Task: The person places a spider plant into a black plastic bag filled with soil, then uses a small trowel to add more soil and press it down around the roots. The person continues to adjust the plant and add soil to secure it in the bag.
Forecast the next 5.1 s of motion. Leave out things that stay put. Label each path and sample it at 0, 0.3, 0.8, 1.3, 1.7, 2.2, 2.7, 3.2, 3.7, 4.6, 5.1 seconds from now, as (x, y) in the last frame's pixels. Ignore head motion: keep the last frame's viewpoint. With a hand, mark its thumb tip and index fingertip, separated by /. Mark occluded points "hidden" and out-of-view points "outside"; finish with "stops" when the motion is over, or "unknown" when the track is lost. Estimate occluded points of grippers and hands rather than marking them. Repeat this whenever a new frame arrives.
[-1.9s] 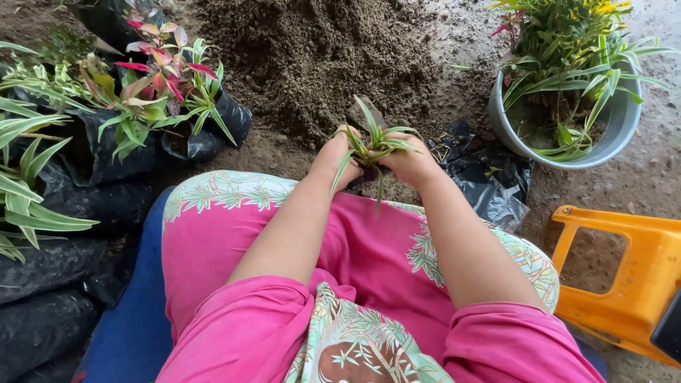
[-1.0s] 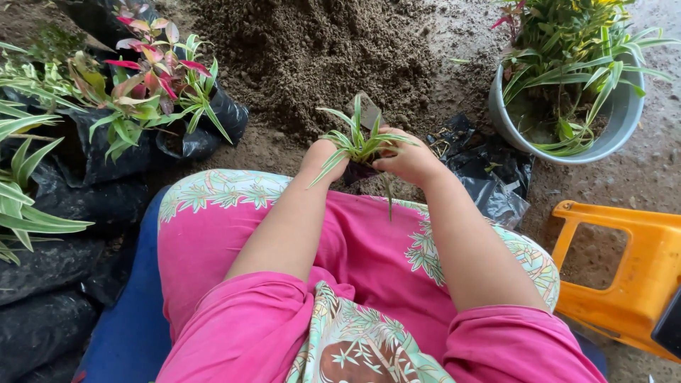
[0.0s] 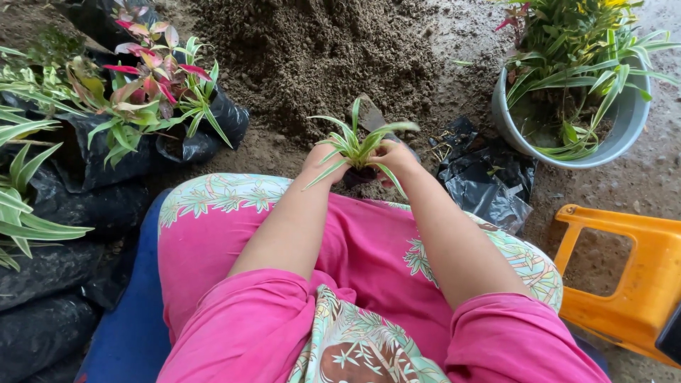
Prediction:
left hand: (354, 158)/(344, 153) (356, 159)/(347, 152) (351, 166)/(348, 157) (351, 162)/(341, 157) (353, 159)/(340, 155) (343, 158)/(337, 164) (353, 156)/(342, 135) (360, 167)/(357, 155) (362, 162)/(358, 150) (361, 162)/(357, 147) (351, 166)/(357, 157)
right hand: (360, 169)/(368, 166) (372, 175)/(380, 160) (369, 171)/(376, 162) (363, 158)/(371, 157) (364, 163)/(375, 166) (375, 148)/(376, 149) (368, 161)/(376, 155) (372, 160)/(374, 159) (370, 155)/(377, 150) (372, 158)/(375, 155) (372, 151)/(373, 139)

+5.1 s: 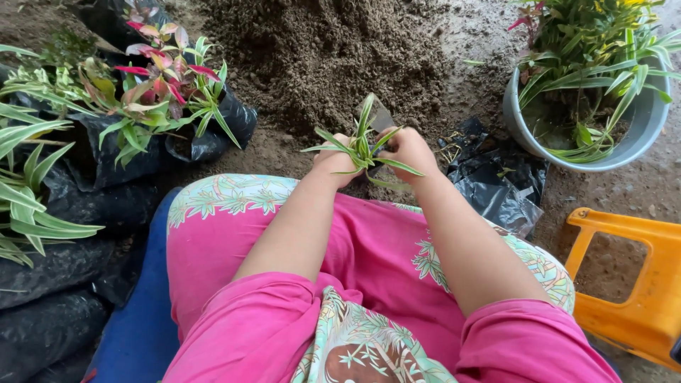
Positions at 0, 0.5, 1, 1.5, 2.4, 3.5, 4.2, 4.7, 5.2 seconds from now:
spider plant in small black plastic bag: (365, 160) (366, 160) (365, 160) (359, 153) (354, 150) (355, 147) (358, 153) (357, 153) (359, 159)
small trowel with red and black handle: (381, 119) (381, 119) (381, 119) (381, 119) (387, 126) (397, 113) (419, 173) (411, 164) (403, 141)
left hand: (358, 171)/(364, 161) (367, 152)/(354, 147) (368, 172)/(366, 150) (369, 169)/(363, 154) (369, 164)/(365, 161) (364, 152)/(354, 153) (363, 157)/(355, 151) (362, 156)/(356, 151) (363, 161)/(357, 159)
right hand: (379, 155)/(381, 142) (370, 148)/(368, 145) (380, 175)/(373, 154) (356, 157)/(360, 146) (393, 152)/(407, 141) (404, 137)/(408, 123) (428, 194)/(433, 171) (433, 189)/(430, 163) (415, 165)/(410, 141)

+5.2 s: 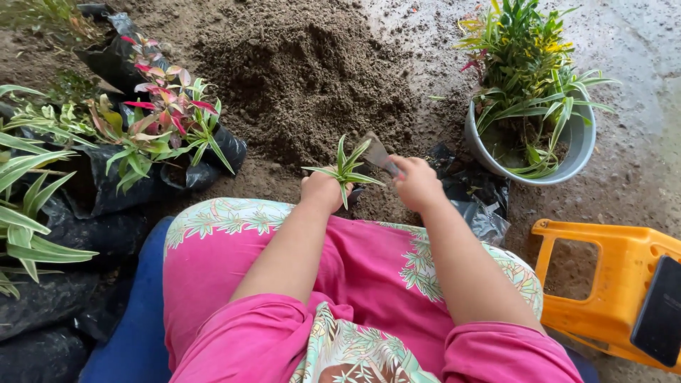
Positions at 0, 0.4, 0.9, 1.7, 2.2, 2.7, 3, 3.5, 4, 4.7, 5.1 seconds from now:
spider plant in small black plastic bag: (344, 179) (347, 179) (347, 181) (348, 181) (352, 181) (355, 184) (351, 184) (352, 190) (358, 188) stops
left hand: (348, 180)/(342, 179) (352, 175)/(351, 176) (346, 178)/(347, 171) (335, 173)/(332, 179) (331, 177)/(332, 180) (341, 176)/(331, 175) (337, 176)/(335, 179) (334, 179)/(338, 180) (346, 188)/(343, 179) (339, 184)/(341, 178) (340, 174)/(341, 172)
right hand: (395, 181)/(389, 161) (372, 203)/(353, 186) (367, 180)/(369, 183) (362, 184)/(364, 189) (369, 179)/(372, 182) (359, 188)/(366, 186) (360, 187)/(365, 188) (354, 196)/(362, 188) (358, 197)/(362, 188) (357, 187)/(363, 185) (354, 184)/(359, 181)

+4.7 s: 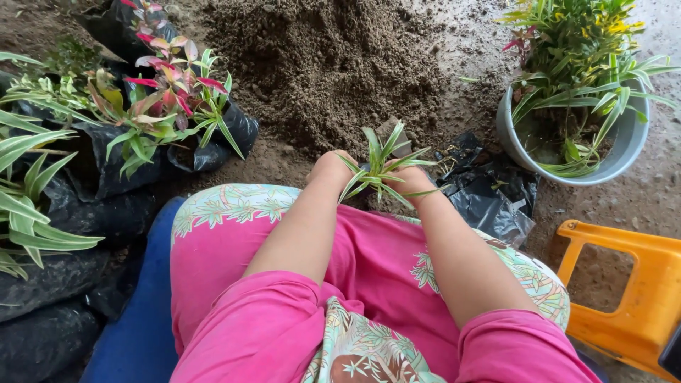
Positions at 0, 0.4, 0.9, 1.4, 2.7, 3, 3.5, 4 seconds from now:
right hand: (374, 177)/(380, 174) (370, 171)/(375, 169) (373, 178)/(376, 172) (373, 186)/(380, 182) (380, 175)/(388, 167) (388, 168)/(391, 166) stops

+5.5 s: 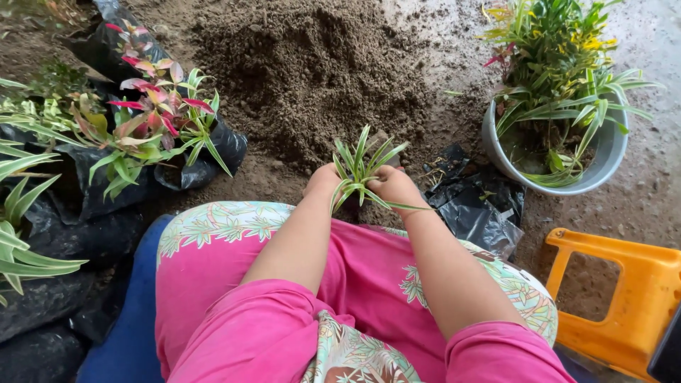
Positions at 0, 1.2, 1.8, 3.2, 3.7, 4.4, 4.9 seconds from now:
spider plant in small black plastic bag: (358, 183) (332, 182) (355, 207) (308, 148) (296, 151) (274, 134) (281, 127)
small trowel with red and black handle: (385, 151) (385, 151) (385, 151) (385, 151) (385, 151) (388, 161) (355, 116)
left hand: (345, 168)/(348, 174) (287, 139)/(313, 160) (300, 159)/(329, 177) (316, 122)/(341, 136) (294, 120)/(322, 110) (274, 103)/(292, 98) (276, 99)/(295, 96)
right hand: (366, 183)/(371, 177) (331, 221)/(348, 157) (345, 225)/(346, 199) (316, 171)/(282, 136) (325, 141)/(304, 122) (395, 185)/(409, 175) (365, 140)/(373, 134)

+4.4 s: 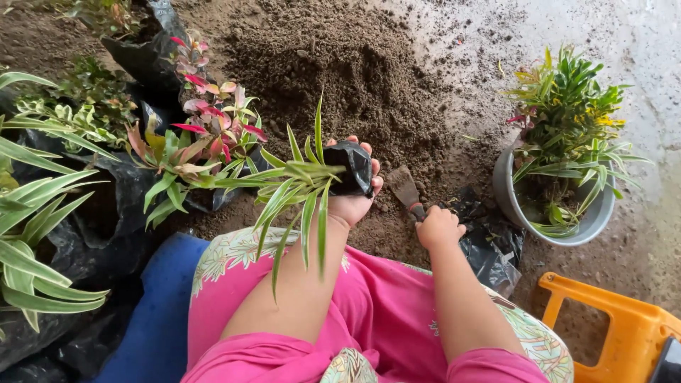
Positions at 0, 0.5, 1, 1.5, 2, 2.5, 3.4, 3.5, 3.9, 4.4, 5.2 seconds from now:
spider plant in small black plastic bag: (329, 172) (333, 165) (338, 160) (350, 154) (369, 151) (370, 150) (370, 157) (369, 157) (376, 158) (376, 159) (379, 163)
small trowel with red and black handle: (410, 198) (392, 156) (379, 203) (429, 163) (468, 167) (456, 159) (390, 175) stops
left hand: (333, 142)/(354, 141) (332, 137)/(353, 137) (327, 139)/(349, 137) (330, 135)/(354, 140) (348, 150)/(357, 151) (343, 144)/(363, 149) (352, 139)/(364, 148) (352, 139)/(363, 149) (355, 141)/(367, 151) (357, 137)/(372, 148) (362, 148)/(375, 159)
right hand: (417, 223)/(429, 215) (402, 181)/(409, 176) (373, 187)/(376, 184) (432, 183)/(438, 170) (480, 194)/(476, 173) (473, 194)/(471, 163) (432, 167)/(427, 146) (423, 171)/(409, 154) (426, 172)/(402, 149) (425, 161)/(391, 142) (425, 173)/(415, 166)

